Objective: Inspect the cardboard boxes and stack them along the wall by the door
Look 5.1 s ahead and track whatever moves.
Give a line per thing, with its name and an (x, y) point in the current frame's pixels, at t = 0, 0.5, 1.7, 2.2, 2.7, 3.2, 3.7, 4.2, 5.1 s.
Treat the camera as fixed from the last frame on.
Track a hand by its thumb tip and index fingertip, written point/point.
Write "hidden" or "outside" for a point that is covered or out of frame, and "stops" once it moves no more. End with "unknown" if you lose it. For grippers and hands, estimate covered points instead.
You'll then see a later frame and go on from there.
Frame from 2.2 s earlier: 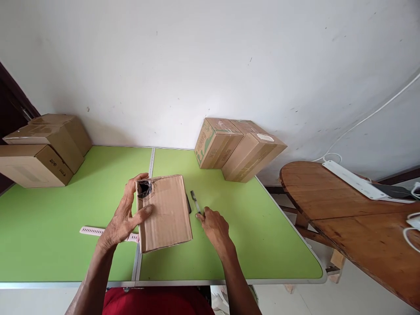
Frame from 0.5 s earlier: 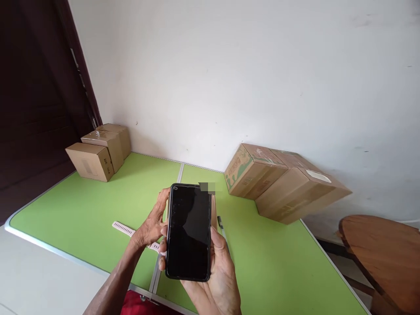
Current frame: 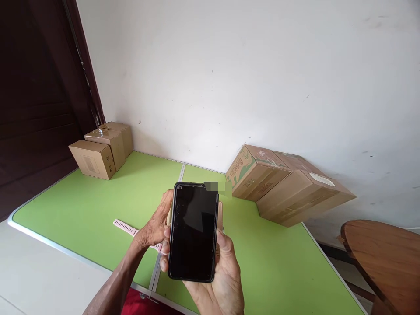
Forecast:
plain cardboard box with corner hole: (219, 215) hidden (192, 228) (203, 231) (136, 186) (83, 190) (85, 173) (82, 171) (82, 171)
narrow cardboard box with white label: (305, 198) (305, 198) (305, 198) (305, 198) (305, 198) (305, 198) (305, 198) (305, 198) (294, 222)
black smartphone: (193, 232) (207, 245) (213, 269) (215, 265) stops
right hand: (213, 225)/(183, 220) (232, 239)/(193, 232) (217, 260)/(218, 254) unknown

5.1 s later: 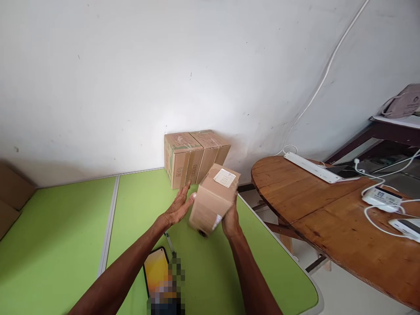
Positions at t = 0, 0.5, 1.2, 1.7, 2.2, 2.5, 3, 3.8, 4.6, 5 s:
narrow cardboard box with white label: (214, 199) (175, 256) (69, 290) (84, 311) (80, 283) (45, 313) outside outside outside outside
black and clear pen: (171, 246) (171, 246) (171, 246) (171, 246) (171, 246) (171, 246) (171, 246) (171, 246) (170, 246) (200, 265)
left hand: (198, 194)/(194, 184) (152, 313)/(146, 210) outside/(67, 238) outside/(28, 260) outside/(13, 246) outside/(40, 249) outside/(43, 249) outside/(85, 284) outside/(91, 286) outside/(95, 278)

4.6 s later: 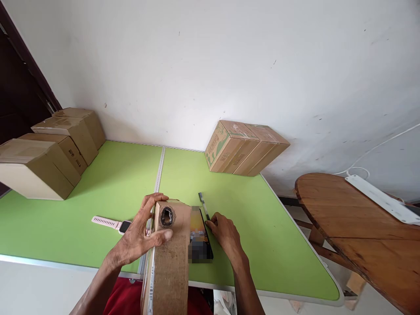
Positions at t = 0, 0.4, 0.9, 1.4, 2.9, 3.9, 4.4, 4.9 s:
narrow cardboard box with white label: (168, 261) (166, 263) (156, 269) (156, 270) (155, 266) (159, 270) hidden hidden
black smartphone: (199, 234) (199, 234) hidden hidden (194, 233) (196, 279) (130, 268) (90, 273)
black and clear pen: (205, 209) (250, 217) (210, 250) (218, 247) (198, 211) stops
left hand: (170, 229)/(169, 201) (174, 248)/(172, 198) (170, 247)/(170, 198) (170, 244)/(169, 196) (157, 233)/(156, 196) (161, 234)/(161, 196) unknown
right hand: (210, 222)/(213, 226) (226, 210)/(223, 213) (180, 226)/(177, 219) (182, 229)/(178, 227) (198, 232)/(207, 233) (224, 233)/(185, 238) (177, 232)/(139, 247) (176, 229)/(141, 240)

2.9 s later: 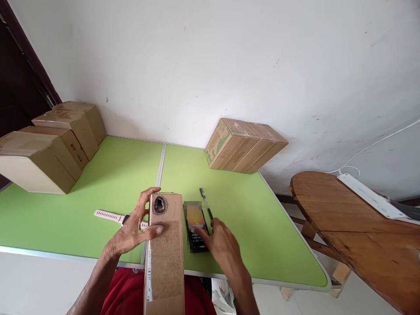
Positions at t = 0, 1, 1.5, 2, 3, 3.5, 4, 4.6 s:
narrow cardboard box with white label: (165, 254) (169, 258) hidden hidden (153, 255) (146, 255) (77, 258) outside
black smartphone: (196, 227) (208, 240) (165, 245) (165, 239) (194, 229) (193, 213) stops
right hand: (199, 226)/(208, 227) (229, 224)/(192, 229) (183, 224)/(147, 237) (182, 220)/(149, 232) (197, 220)/(201, 231) (186, 231)/(189, 222) (114, 225)/(105, 207) outside

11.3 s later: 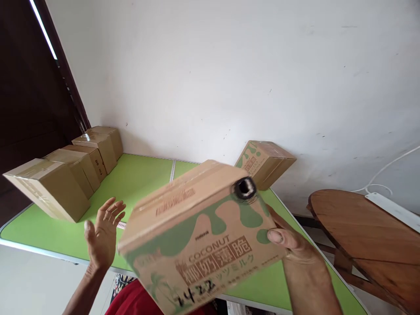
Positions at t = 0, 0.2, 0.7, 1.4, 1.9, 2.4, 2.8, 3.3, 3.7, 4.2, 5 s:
green-printed coconut cardboard box: (200, 241) (192, 260) (178, 256) (174, 265) (177, 254) (187, 258) (188, 260) (180, 261) (180, 261) (179, 264) (159, 267)
black and clear pen: hidden hidden hidden (213, 208) (213, 208) (217, 214) (278, 225) (193, 252) (192, 256) (218, 247) (222, 221)
left hand: (88, 219)/(117, 201) (127, 207)/(145, 186) (159, 217)/(172, 194) (163, 242)/(170, 202) (154, 224)/(161, 201) (161, 261)/(161, 194) (168, 263)/(164, 194) (168, 264)/(161, 195) (168, 265)/(163, 197) (168, 261)/(162, 197) (133, 231)/(136, 202)
right hand: (264, 225)/(229, 193) (231, 236)/(199, 194) (201, 227)/(182, 200) (170, 227)/(170, 217) (196, 219)/(188, 205) (219, 224)/(228, 231) (288, 221)/(279, 223) (183, 246)/(176, 235) (179, 249)/(170, 241) (196, 237)/(191, 233) (225, 230)/(227, 236)

